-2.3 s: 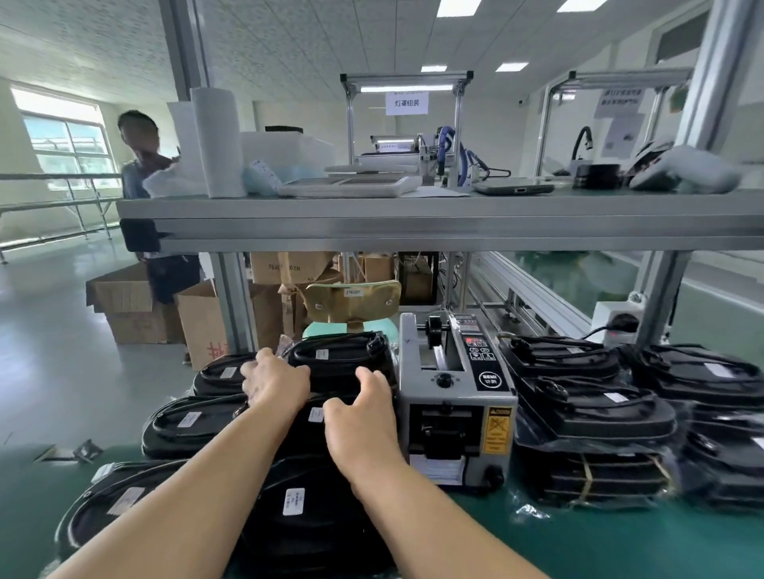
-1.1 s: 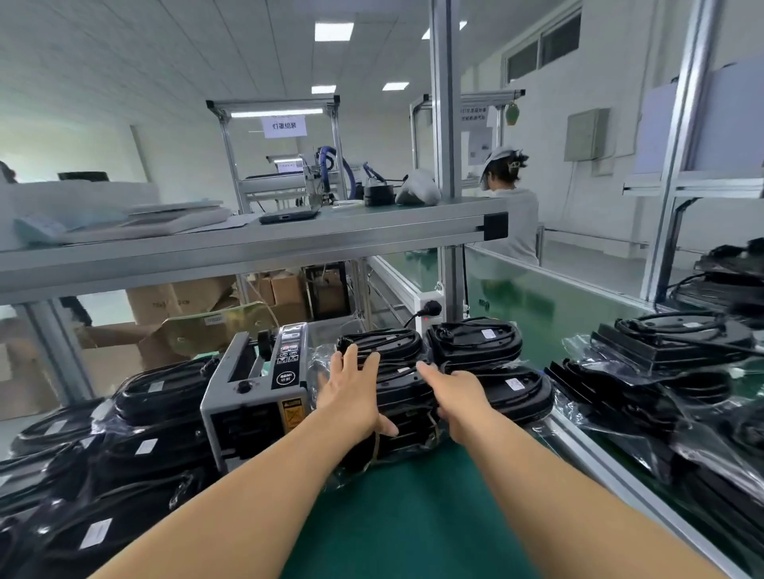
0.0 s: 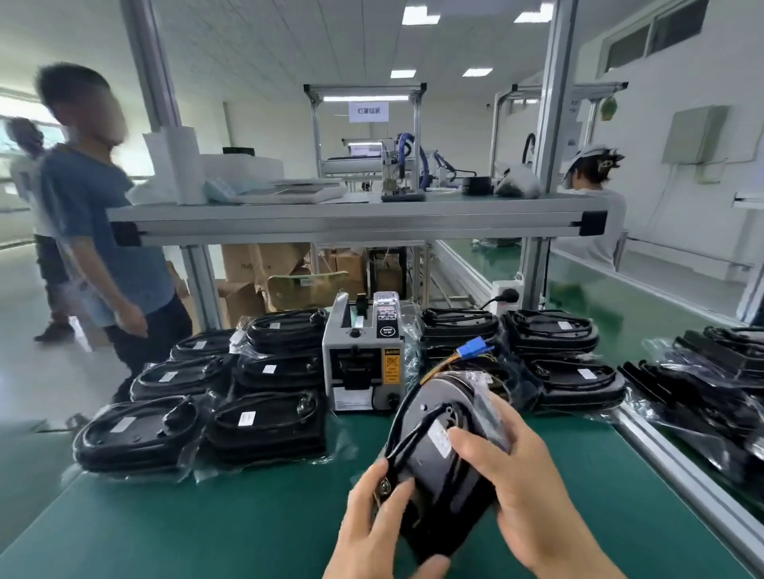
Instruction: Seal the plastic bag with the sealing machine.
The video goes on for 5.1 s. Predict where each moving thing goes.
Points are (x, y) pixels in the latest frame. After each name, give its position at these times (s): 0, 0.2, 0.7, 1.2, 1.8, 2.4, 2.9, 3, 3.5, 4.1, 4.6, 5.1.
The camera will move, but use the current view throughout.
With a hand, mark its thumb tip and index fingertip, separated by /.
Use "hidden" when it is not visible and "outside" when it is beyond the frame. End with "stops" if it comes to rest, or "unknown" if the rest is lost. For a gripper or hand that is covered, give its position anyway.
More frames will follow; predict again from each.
black oval lamp with cable and clear plastic bag: (439, 463) (438, 492) (411, 504) (414, 505) (418, 512) (435, 479) (440, 477) (438, 477) (429, 487) (422, 492) stops
left hand: outside/(422, 484) (390, 520)/(374, 472) (400, 426)/(408, 420) (407, 451)/(436, 413) (449, 406)/(457, 400) (353, 368)/(357, 372) (356, 367)/(357, 372) (355, 364)/(357, 369) (390, 388)/(378, 402) (420, 404)/(412, 420) (421, 413)/(412, 425) (414, 410)/(407, 427)
right hand: (441, 446)/(449, 385) (432, 498)/(428, 407) (393, 522)/(391, 442) (396, 494)/(395, 423) (392, 490)/(395, 434) (424, 455)/(433, 406) (422, 448)/(440, 402) (418, 447)/(439, 401) (413, 464)/(421, 411) (403, 477)/(410, 415) stops

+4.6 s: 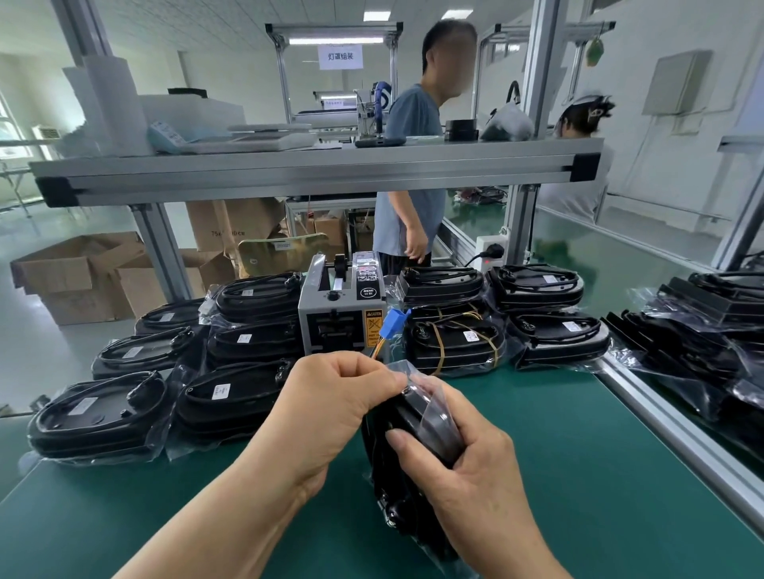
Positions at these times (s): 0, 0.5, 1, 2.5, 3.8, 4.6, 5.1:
black oval lamp with cable and clear plastic bag: (409, 456) (410, 457) (410, 458) (395, 454) (392, 421) (414, 452) (407, 457)
left hand: (408, 376)/(399, 390) (401, 373)/(393, 392) (406, 380)/(398, 391) (387, 394)/(382, 402) (401, 392)/(370, 358) (419, 546)/(415, 538) (328, 338)/(334, 342)
right hand: (389, 447)/(393, 387) (392, 445)/(399, 385) (390, 447)/(398, 384) (446, 405)/(396, 382) (433, 384)/(393, 354) (400, 477)/(424, 397) (430, 458)/(430, 397)

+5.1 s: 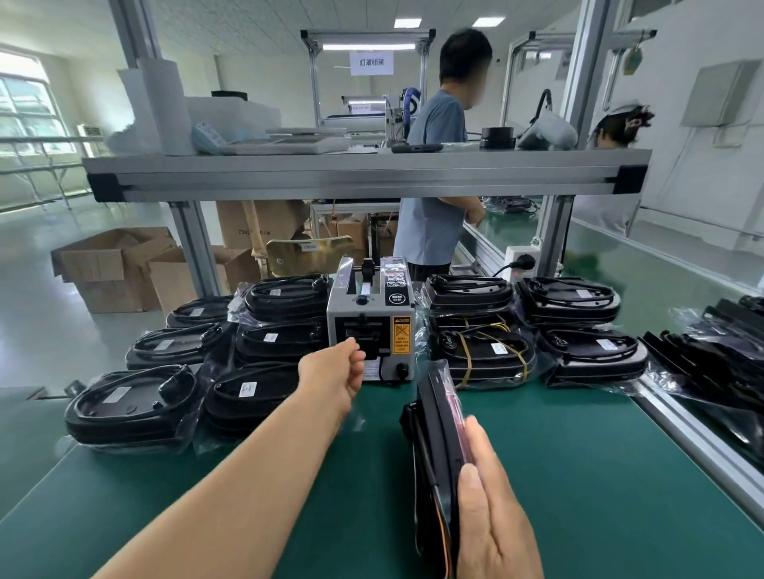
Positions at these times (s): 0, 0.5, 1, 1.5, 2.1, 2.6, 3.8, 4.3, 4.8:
black oval lamp with cable and clear plastic bag: (438, 472) (439, 464) (451, 485) (448, 488) (444, 485) (446, 488) (441, 469) stops
left hand: (355, 342)/(361, 347) (359, 334)/(352, 335) (470, 466)/(458, 469) (465, 462)/(451, 466) (460, 456)/(447, 465) (458, 439)/(445, 449) (361, 334)/(364, 338) (405, 355)/(402, 368) (434, 370)/(428, 382)
right hand: (464, 475)/(462, 411) (466, 473)/(464, 414) (479, 470)/(467, 416) (462, 496)/(463, 426) (461, 496)/(463, 424) (460, 487)/(466, 424) (427, 404)/(418, 372) (443, 390)/(428, 387) (445, 383)/(431, 394)

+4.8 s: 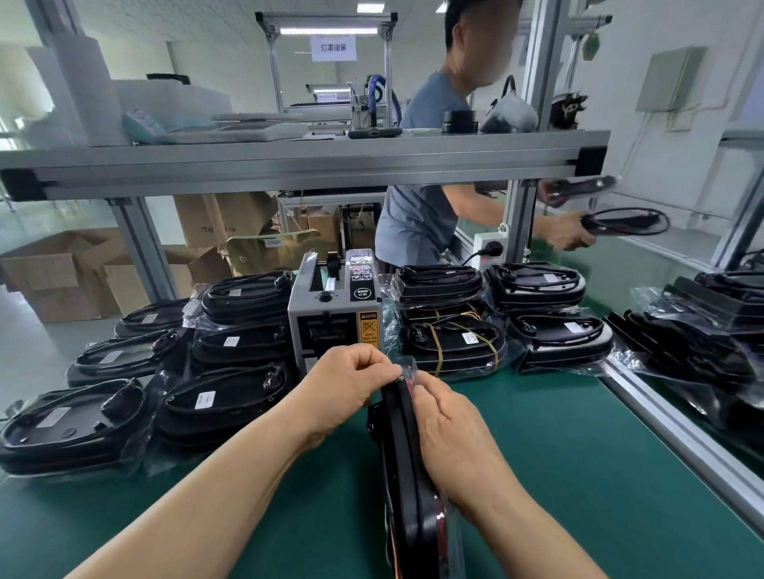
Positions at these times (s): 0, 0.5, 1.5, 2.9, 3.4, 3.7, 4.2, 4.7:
black oval lamp with cable and clear plastic bag: (412, 475) (412, 483) (413, 482) (388, 461) (415, 416) (411, 412) (415, 430) (412, 447)
left hand: (401, 368)/(395, 381) (401, 374)/(394, 380) (407, 356)/(396, 374) (415, 339)/(423, 334) (325, 343)/(329, 351) unknown
right hand: (412, 381)/(399, 393) (396, 393)/(395, 402) (377, 399)/(387, 391) (357, 479)/(356, 402) (381, 434)/(419, 366) (379, 437)/(417, 365) (380, 466)/(415, 375) (382, 490)/(404, 385)

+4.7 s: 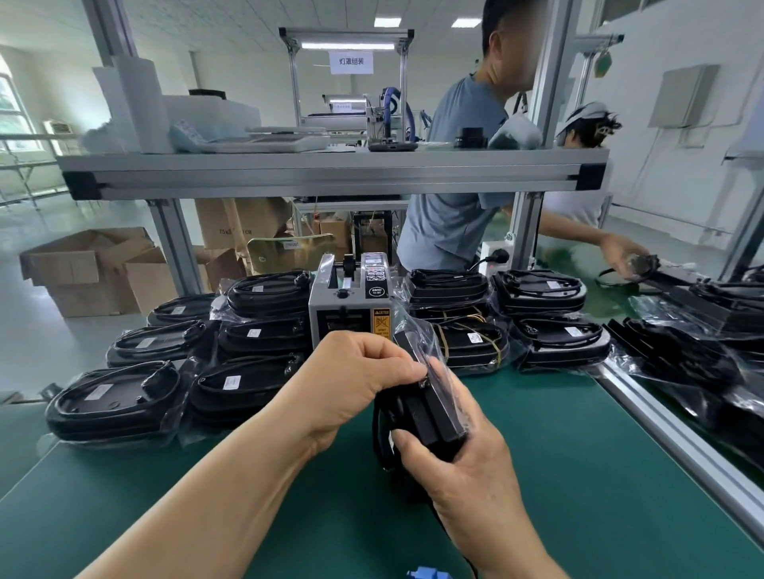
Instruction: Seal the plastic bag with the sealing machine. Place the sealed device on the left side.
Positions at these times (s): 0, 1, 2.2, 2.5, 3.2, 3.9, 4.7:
black oval lamp with cable and clear plastic bag: (420, 415) (421, 413) (404, 410) (401, 429) (391, 439) (387, 427) (393, 448)
left hand: (425, 369)/(416, 376) (420, 362)/(401, 356) (404, 386)/(386, 349) (412, 425)/(400, 369) (400, 484)/(394, 427) (343, 325)/(345, 330) (407, 417)/(392, 416)
right hand: (394, 450)/(416, 361) (394, 452)/(410, 364) (380, 448)/(406, 359) (384, 481)/(406, 390) (429, 421)/(405, 401) (395, 457)/(404, 411) (400, 460)/(405, 422)

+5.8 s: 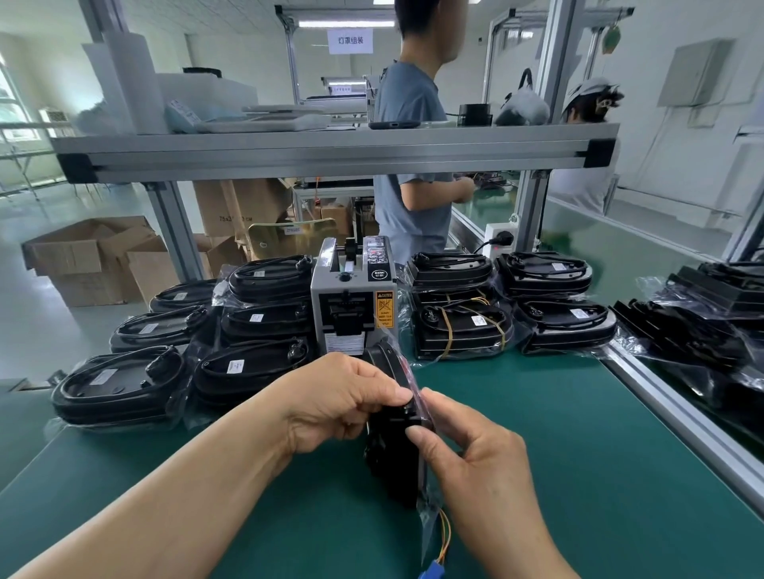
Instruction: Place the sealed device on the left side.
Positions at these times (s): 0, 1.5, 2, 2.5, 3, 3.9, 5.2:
left hand: (412, 399)/(398, 408) (413, 401)/(392, 392) (419, 412)/(393, 396) (345, 310)/(343, 316) (343, 300)/(337, 303) (383, 337)/(371, 341) (389, 334)/(375, 348)
right hand: (407, 437)/(412, 391) (396, 446)/(402, 399) (365, 360)/(387, 349) (406, 339)/(399, 348) (392, 338)/(399, 345) (387, 336)/(397, 354) (394, 324)/(413, 349)

